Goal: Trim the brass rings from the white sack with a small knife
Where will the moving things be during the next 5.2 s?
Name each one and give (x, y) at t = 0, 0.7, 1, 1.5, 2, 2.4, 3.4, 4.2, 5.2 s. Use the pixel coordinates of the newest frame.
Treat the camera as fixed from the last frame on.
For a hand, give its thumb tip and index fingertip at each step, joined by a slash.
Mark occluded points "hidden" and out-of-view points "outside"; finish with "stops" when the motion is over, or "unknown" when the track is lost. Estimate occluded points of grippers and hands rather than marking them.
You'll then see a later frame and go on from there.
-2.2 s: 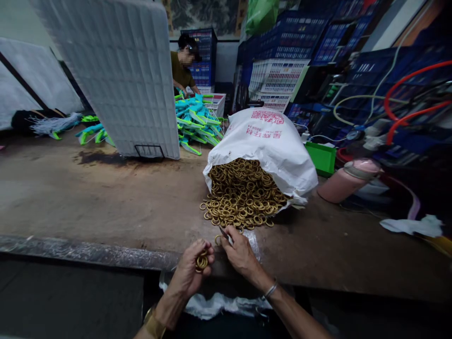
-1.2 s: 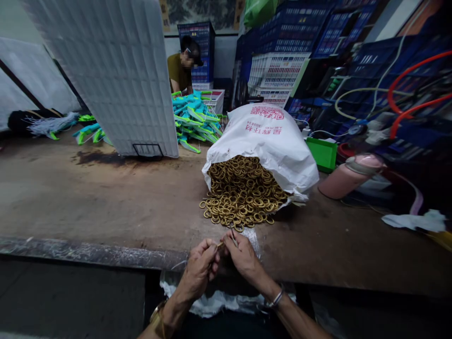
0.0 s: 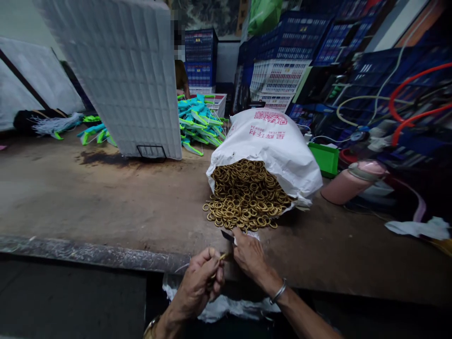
small knife: (231, 238) (202, 212) (208, 228) (228, 216) (249, 218) (248, 225) (240, 227) (236, 229) (208, 225)
handful of brass rings: (212, 276) (193, 263) (194, 261) (203, 261) hidden hidden hidden hidden (196, 258)
brass ring: hidden hidden hidden hidden (233, 230) (231, 228) (227, 231) (221, 237) hidden
left hand: (217, 253)/(216, 262) (194, 243)/(199, 248) (196, 241)/(198, 251) (207, 240)/(207, 242) (233, 228)/(231, 233) (230, 227)/(227, 235) (226, 232)/(226, 239) (223, 240)/(220, 247) (202, 241)/(203, 240)
right hand: (241, 245)/(232, 239) (209, 210)/(207, 208) (218, 225)/(212, 223) (226, 218)/(222, 215) (232, 220)/(233, 218) (236, 222)/(233, 225) (228, 227)/(230, 237) (244, 236)/(235, 231) (219, 226)/(213, 222)

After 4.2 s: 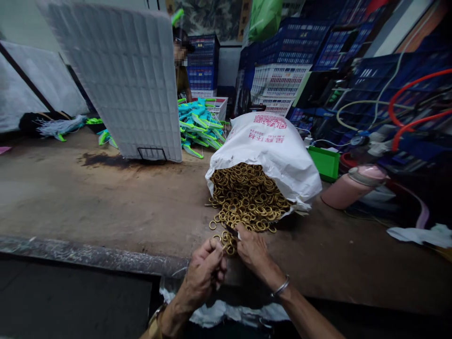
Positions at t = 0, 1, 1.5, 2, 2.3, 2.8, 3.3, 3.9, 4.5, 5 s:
small knife: (234, 233) (206, 227) (210, 224) (225, 226) (231, 224) (230, 231) (232, 226) (231, 227) (238, 236) (218, 259)
handful of brass rings: hidden (193, 262) (198, 254) (204, 246) (207, 241) (207, 244) (205, 245) (208, 243) (204, 258) (198, 307)
brass ring: hidden hidden hidden hidden hidden hidden (218, 237) (220, 237) (218, 250) hidden
left hand: (220, 243)/(217, 251) (200, 244)/(201, 243) unknown
right hand: (242, 240)/(233, 235) (217, 229)/(212, 225) (218, 235)/(211, 224) (218, 237)/(218, 231) (223, 234)/(223, 230) (220, 230)/(223, 240) (219, 228)/(220, 240) (221, 229)/(223, 241) (246, 242)/(238, 238) (230, 262)/(220, 255)

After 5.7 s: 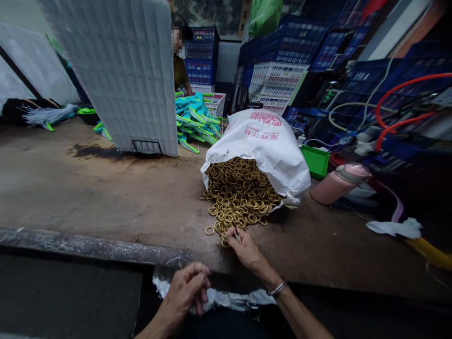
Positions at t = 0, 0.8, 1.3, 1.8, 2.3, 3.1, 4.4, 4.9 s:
small knife: (237, 234) (234, 243) (232, 253) (230, 252) (241, 239) (234, 247) (227, 244) (206, 228)
brass ring: (225, 242) (222, 252) (224, 255) (224, 259) (219, 256) hidden hidden hidden
brass ring: hidden hidden hidden hidden (242, 242) (224, 250) (214, 256) hidden
left hand: (209, 269)/(209, 270) (223, 256)/(222, 265) (223, 253)/(222, 261) (226, 258)/(224, 269) (222, 254)/(222, 253) (225, 251)/(223, 262) (213, 254)/(211, 266) (189, 244)/(193, 246)
right hand: (226, 235)/(229, 242) (222, 245)/(227, 253) (232, 256)/(228, 258) (242, 261)/(233, 251) (242, 241)/(242, 238) (226, 245)/(227, 255) (237, 251)/(229, 244) (212, 231)/(210, 228)

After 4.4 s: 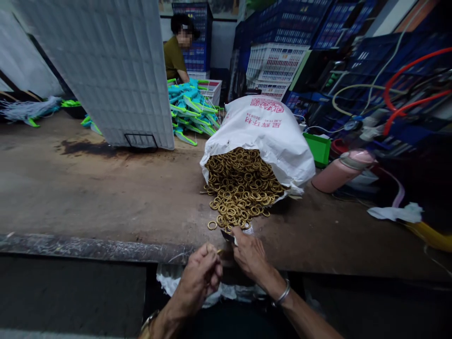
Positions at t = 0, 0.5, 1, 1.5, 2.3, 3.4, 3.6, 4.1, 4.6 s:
small knife: (230, 237) (208, 223) (218, 238) (234, 234) (228, 248) (231, 234) (235, 236) (234, 239) (227, 248)
handful of brass rings: hidden (187, 265) hidden hidden hidden (209, 258) (212, 257) hidden hidden
brass ring: hidden hidden (209, 241) (220, 242) (222, 242) hidden hidden hidden hidden
brass ring: hidden hidden hidden hidden hidden (229, 239) (227, 238) (224, 243) (220, 244)
left hand: (217, 251)/(215, 263) (191, 242)/(195, 243) (208, 238)/(207, 246) (221, 244)/(223, 247) (228, 239)/(222, 246) (214, 240)/(214, 243) (220, 239)/(218, 242) (226, 243)/(222, 253) (223, 241)/(218, 249)
right hand: (241, 244)/(232, 238) (214, 225)/(212, 223) (213, 238)/(215, 244) (223, 239)/(226, 252) (238, 256)/(227, 247) (238, 238)/(234, 234) (234, 237)/(231, 237) (226, 236)/(230, 245) (235, 255)/(225, 246)

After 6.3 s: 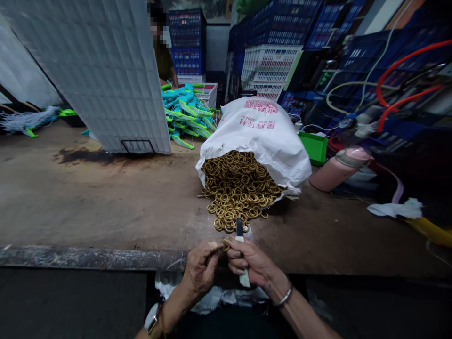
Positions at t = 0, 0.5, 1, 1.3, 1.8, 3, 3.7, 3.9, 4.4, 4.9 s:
small knife: (240, 239) (236, 242) (234, 239) (231, 244) (226, 255) (228, 228) (230, 230) (234, 233) (242, 231) (242, 236)
brass ring: hidden hidden hidden hidden hidden hidden hidden hidden (237, 229) (227, 249)
left hand: (221, 255)/(225, 248) (220, 253)/(223, 255) (217, 247)/(217, 258) (220, 248)/(216, 258) (218, 248)/(217, 250) (211, 250)/(211, 253) (212, 249)/(207, 257) (213, 249)/(207, 258) (222, 243)/(219, 241) (227, 241)/(224, 248)
right hand: (227, 240)/(231, 245) (225, 241)/(226, 243) (222, 240)/(225, 252) (219, 243)/(221, 254) (233, 260)/(222, 254) (237, 233)/(232, 227) (239, 233)/(234, 226) (242, 236)/(237, 228) (240, 231)/(238, 234) (228, 241)/(230, 242)

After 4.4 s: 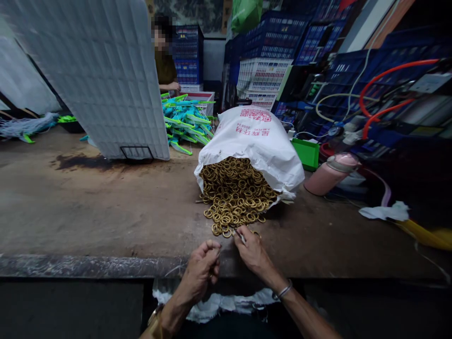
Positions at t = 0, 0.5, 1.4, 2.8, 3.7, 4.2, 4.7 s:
small knife: (240, 235) (240, 241) (234, 239) (257, 236) (230, 250) (230, 239) (229, 246)
handful of brass rings: hidden hidden hidden (208, 272) (205, 263) (203, 258) hidden
brass ring: (235, 234) (226, 254) (222, 249) hidden hidden hidden hidden
brass ring: hidden hidden hidden (247, 236) (215, 251) (217, 248) (217, 248)
left hand: (220, 248)/(218, 247) (225, 245)/(222, 253) (223, 247)/(219, 259) (214, 248)/(218, 257) (213, 246)/(213, 255) (218, 247)/(216, 258) (217, 249)/(215, 262)
right hand: (238, 236)/(236, 239) (226, 246)/(228, 247) (224, 240)/(227, 248) (256, 238)/(257, 234) (220, 246)/(223, 260) (220, 240)/(222, 257) (219, 245)/(221, 254)

